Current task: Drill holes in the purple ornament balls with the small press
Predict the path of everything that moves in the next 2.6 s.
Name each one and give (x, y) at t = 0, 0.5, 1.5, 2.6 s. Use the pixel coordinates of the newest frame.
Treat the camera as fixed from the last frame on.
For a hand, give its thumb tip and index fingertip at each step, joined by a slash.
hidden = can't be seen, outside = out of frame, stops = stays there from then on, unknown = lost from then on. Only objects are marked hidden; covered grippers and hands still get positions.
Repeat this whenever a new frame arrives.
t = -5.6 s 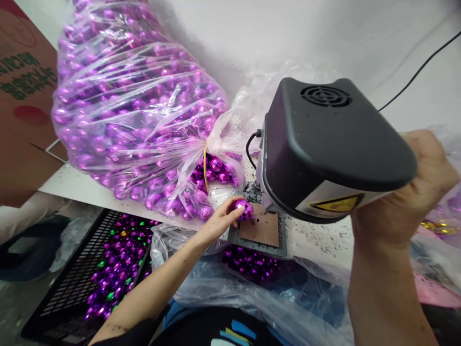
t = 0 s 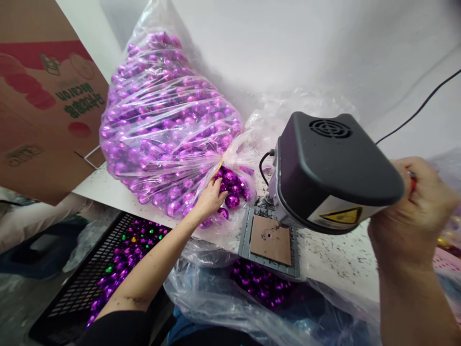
purple ornament ball: hidden hidden (253, 225) (272, 233)
left hand: (226, 191)/(223, 179) (222, 174)/(223, 163) (251, 219)/(256, 216) (282, 241)/(280, 229)

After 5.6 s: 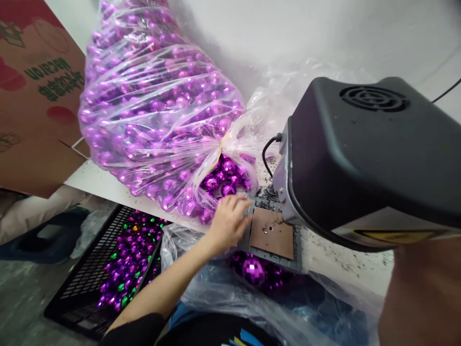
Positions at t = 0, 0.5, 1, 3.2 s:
purple ornament ball: hidden hidden (259, 220) (275, 230)
left hand: (251, 216)/(253, 203) (237, 191)/(239, 179) (264, 221)/(262, 215) (282, 237)/(283, 226)

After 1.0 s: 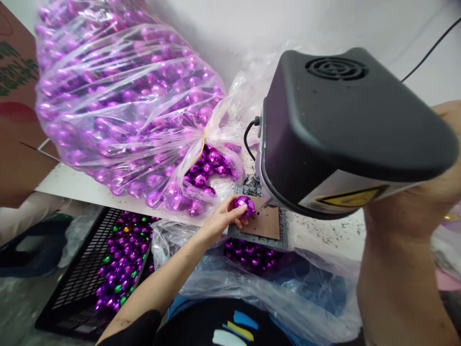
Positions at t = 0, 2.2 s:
purple ornament ball: (245, 207) (261, 214)
left hand: (249, 207)/(248, 202) (268, 220)/(269, 210)
right hand: (407, 114)/(371, 136) (336, 239)/(368, 228)

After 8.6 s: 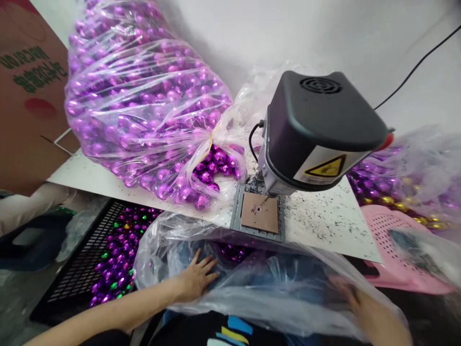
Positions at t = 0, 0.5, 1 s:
open clear plastic bag: (259, 277) (247, 260) (190, 249)
left hand: (206, 289)/(222, 274) (203, 227)/(208, 222) (155, 191)/(141, 188)

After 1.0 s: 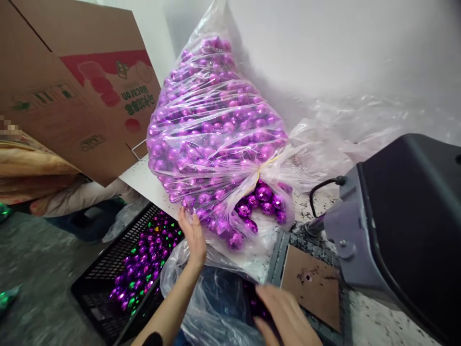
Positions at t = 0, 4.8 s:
open clear plastic bag: (216, 303) (269, 340)
left hand: (194, 215)/(182, 207) (271, 238)/(285, 253)
right hand: (261, 317)/(257, 286) outside/(293, 336)

